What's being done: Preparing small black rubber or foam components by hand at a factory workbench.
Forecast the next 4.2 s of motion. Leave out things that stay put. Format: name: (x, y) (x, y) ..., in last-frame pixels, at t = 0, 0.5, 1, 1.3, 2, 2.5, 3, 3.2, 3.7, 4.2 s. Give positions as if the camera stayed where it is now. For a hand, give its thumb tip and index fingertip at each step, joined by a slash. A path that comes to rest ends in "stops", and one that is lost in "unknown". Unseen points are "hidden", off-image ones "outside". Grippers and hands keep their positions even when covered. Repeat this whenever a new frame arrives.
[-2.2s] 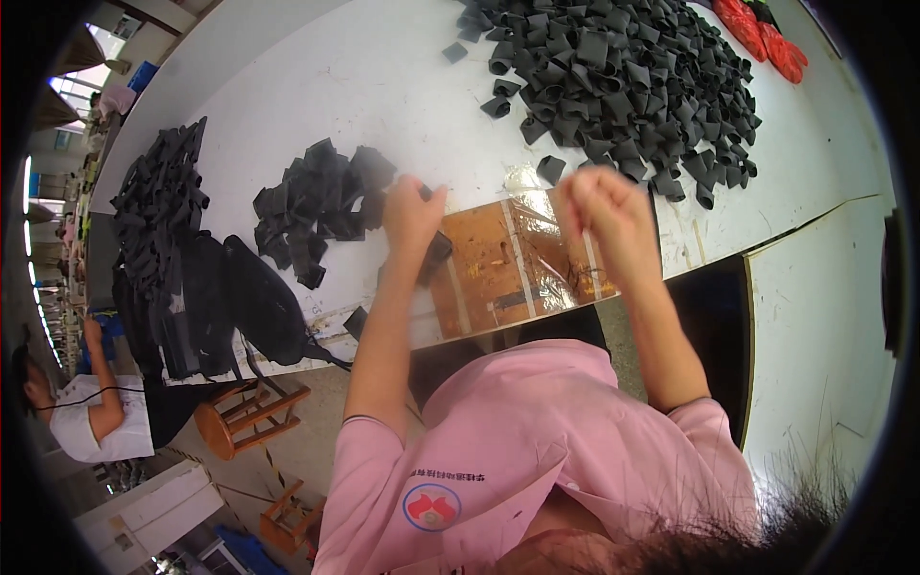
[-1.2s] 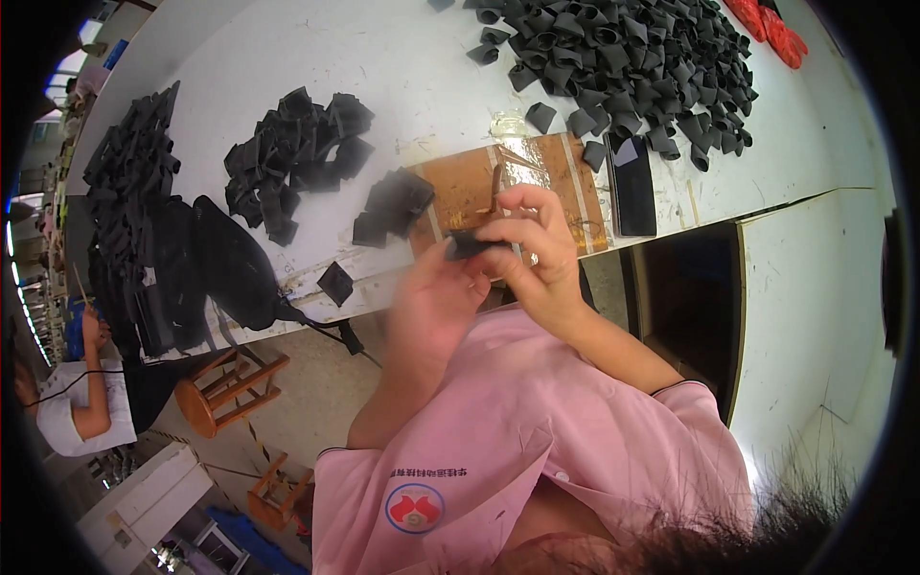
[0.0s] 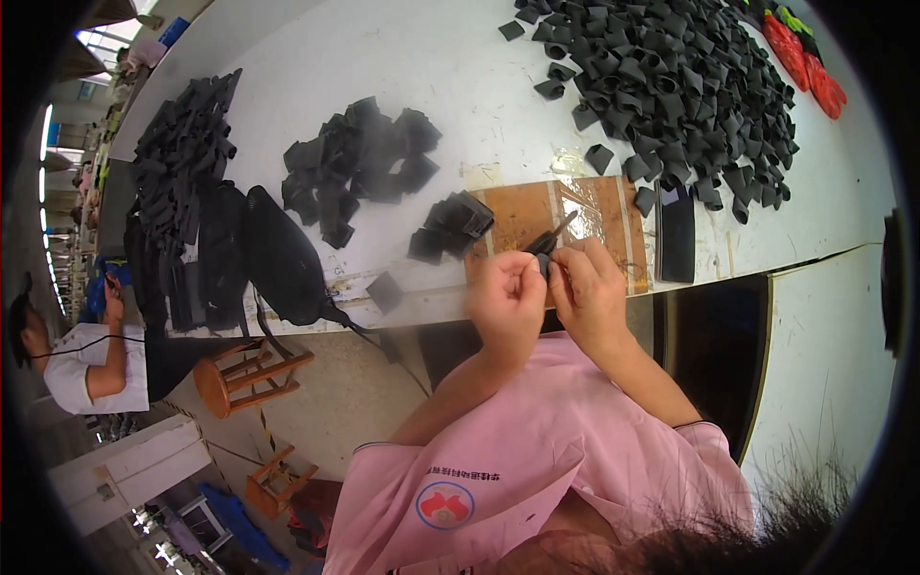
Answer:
small black fabric sleeve: (542, 253) (553, 251) (557, 228) (574, 226) (556, 222) (543, 223) (547, 224) (555, 222) (550, 230) (554, 218)
left hand: (533, 262)/(525, 254) (521, 243)/(526, 229) (532, 221)/(528, 197) (555, 227)/(557, 197) (528, 216)/(536, 205) (519, 224)/(524, 203) (539, 227)/(537, 218) (546, 226)/(542, 218) (551, 236)/(545, 221) (539, 236)/(537, 225)
right hand: (556, 267)/(559, 261) (568, 233)/(564, 259) (566, 196)/(562, 214) (564, 251)/(590, 202) (560, 238)/(569, 213) (568, 234)/(575, 221) (558, 235)/(564, 224) (562, 237)/(571, 227) (574, 232)/(576, 218) (579, 228)/(581, 223)

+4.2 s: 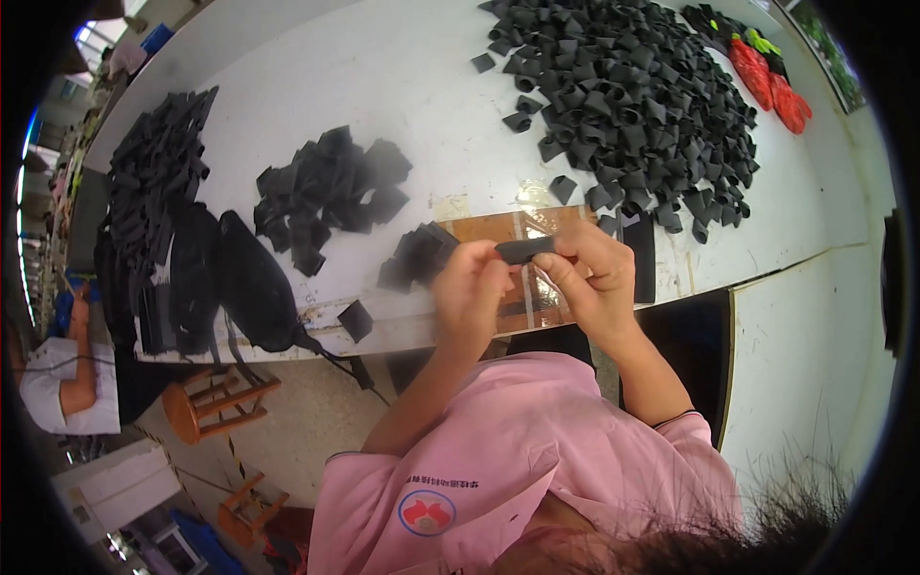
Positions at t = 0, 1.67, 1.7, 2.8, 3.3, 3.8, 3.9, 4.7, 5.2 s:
small black fabric sleeve: hidden (374, 195) (370, 197) (497, 285) (516, 292) (530, 292) (523, 264) (514, 253) (514, 254)
left hand: (508, 267)/(506, 257) (401, 202)/(388, 201) (398, 204)/(389, 202) (506, 305)/(506, 304) (503, 292)/(491, 279) (496, 276)/(508, 263) (488, 256)/(503, 244) (482, 247)/(484, 240) (500, 251)/(499, 236)
right hand: (547, 259)/(549, 255) (571, 267)/(566, 261) (558, 282)/(554, 276) (527, 291)/(537, 271) (530, 287)/(528, 282) (549, 256)/(539, 283) (539, 227)/(537, 258) (525, 276)/(541, 244) (534, 278)/(536, 261)

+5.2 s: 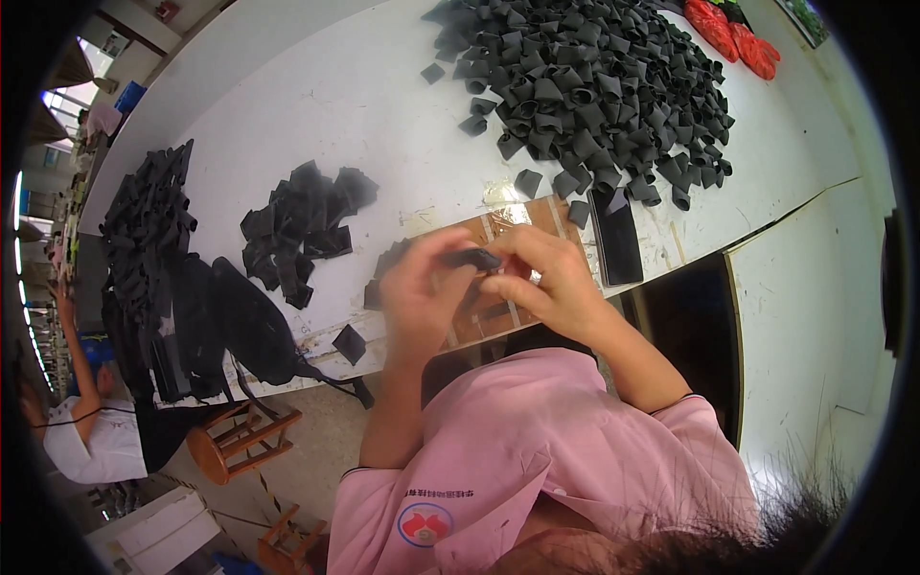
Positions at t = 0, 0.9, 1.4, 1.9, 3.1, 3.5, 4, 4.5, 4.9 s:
small black fabric sleeve: hidden hidden (463, 281) (488, 297) (491, 304) (487, 298) (486, 287) (487, 298) (482, 259)
left hand: (458, 258)/(456, 243) (464, 265)/(461, 259) (469, 287)/(450, 284) (474, 311)/(473, 309) (484, 304)/(482, 305) (479, 301)/(478, 303) (475, 297)/(469, 278) (454, 288)/(462, 268) (453, 259)/(448, 233)
right hand: (496, 279)/(496, 261) (485, 273)/(479, 258) (572, 123)/(544, 136) (502, 322)/(499, 297) (505, 310)/(504, 305) (497, 306)/(500, 301) (500, 282)/(497, 282) (502, 266)/(502, 289) (489, 241)/(489, 258)

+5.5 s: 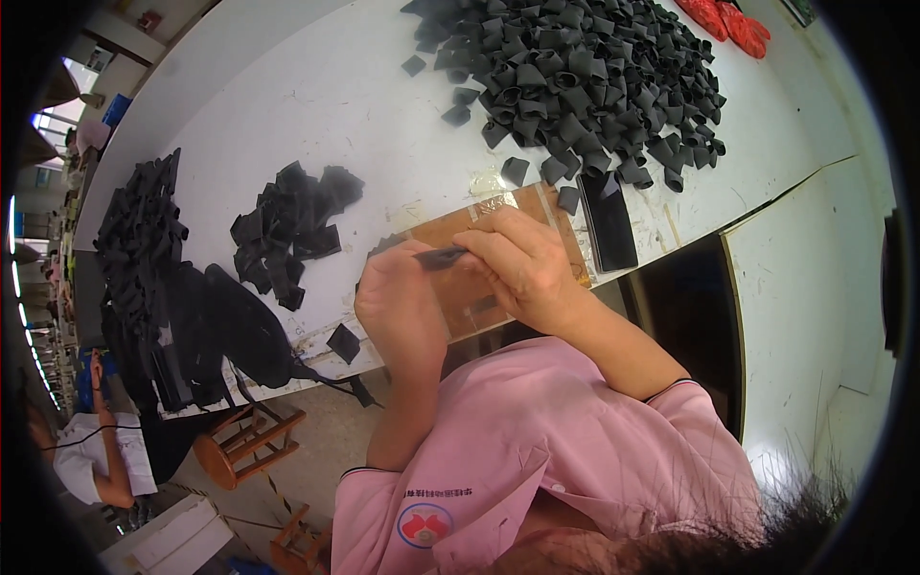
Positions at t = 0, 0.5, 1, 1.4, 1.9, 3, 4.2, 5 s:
small black fabric sleeve: (440, 259) (454, 263) (465, 247) (469, 250) hidden hidden hidden hidden
small black fabric sleeve: hidden hidden hidden hidden (384, 287) (440, 289) (468, 256) (445, 254)
left hand: (402, 260)/(415, 257) (419, 271)/(424, 268) (462, 259)/(469, 260) (455, 268)/(455, 256) (387, 300)/(383, 285) (436, 300)/(427, 297) (447, 251)/(433, 225) (428, 259)/(428, 244)
right hand: (465, 255)/(464, 235) (473, 261)/(471, 242) (483, 250)/(482, 241) (482, 251)/(483, 242) (552, 79)/(525, 102) (454, 298)/(456, 291) (463, 231)/(472, 252) (476, 257)/(482, 247)

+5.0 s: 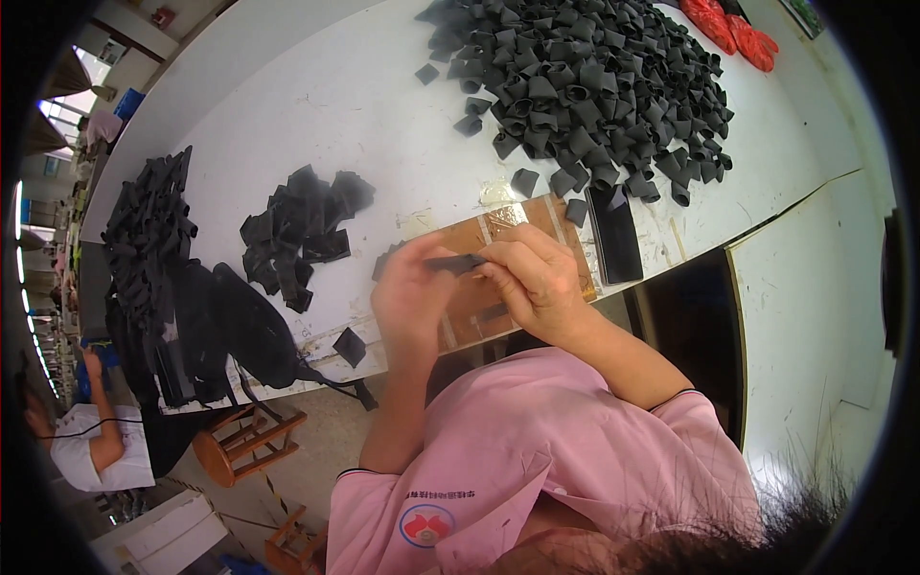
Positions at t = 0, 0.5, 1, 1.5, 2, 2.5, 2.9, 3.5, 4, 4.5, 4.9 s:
small black fabric sleeve: hidden hidden hidden (407, 280) (440, 277) (465, 291) (480, 300) (479, 278) (478, 267) (447, 266) (457, 271)
left hand: (437, 268)/(437, 253) (469, 274)/(470, 267) (401, 239)/(386, 256) (397, 253)/(393, 257) (428, 283)/(431, 280) (444, 291)/(435, 282) (446, 291)/(449, 273) (457, 274)/(455, 246) (463, 267)/(452, 236) (412, 271)/(416, 258) (422, 271)/(429, 260)
right hand: (485, 268)/(492, 259) (493, 255)/(498, 247) (503, 274)/(499, 289) (476, 314)/(480, 318) (449, 308)/(454, 290) (475, 289)/(478, 281) (491, 285)/(494, 303) (481, 246)/(489, 271) (485, 265)/(492, 241) (485, 272)/(489, 259) (481, 275)/(493, 261)

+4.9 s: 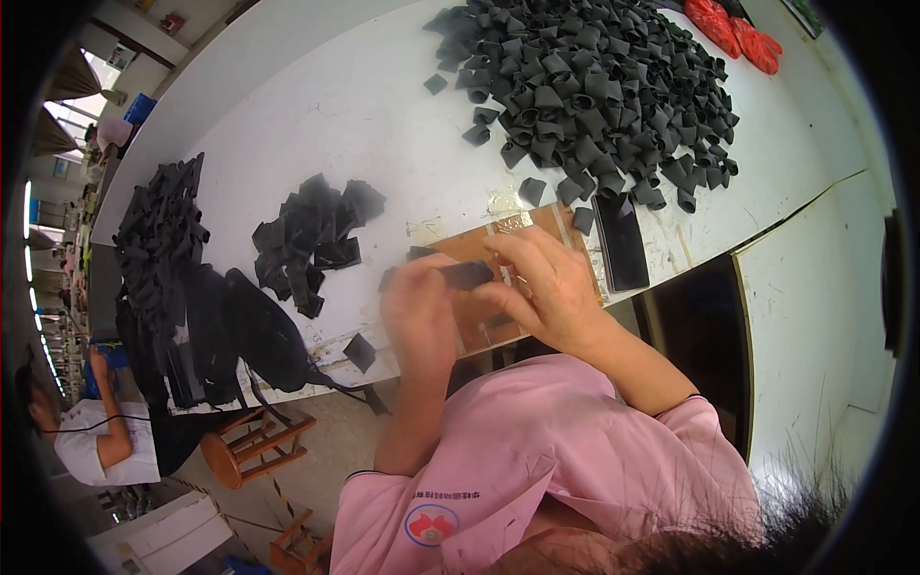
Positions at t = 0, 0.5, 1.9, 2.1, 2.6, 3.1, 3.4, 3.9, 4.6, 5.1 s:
small black fabric sleeve: (466, 276) (512, 281) hidden hidden hidden hidden hidden hidden hidden hidden
small black fabric sleeve: hidden hidden (392, 278) (386, 280) (498, 322) (499, 322) (483, 296) (488, 311) (477, 272) (497, 269)
left hand: (432, 276)/(439, 265) (492, 308)/(479, 287) (372, 281)/(365, 283) (364, 291)/(364, 290) (452, 321)/(467, 312) (473, 330)/(476, 321) (474, 317)/(474, 314) (472, 312)/(459, 295) (450, 284)/(452, 256) (476, 271)/(478, 246)
right hand: (488, 280)/(500, 267) (532, 281)/(525, 296) (514, 284)/(512, 279) (470, 327)/(462, 316) (506, 310)/(494, 314) (505, 308)/(496, 313) (492, 313)/(501, 297) (499, 304)/(500, 296) (479, 243)/(486, 265) (487, 284)/(498, 245)

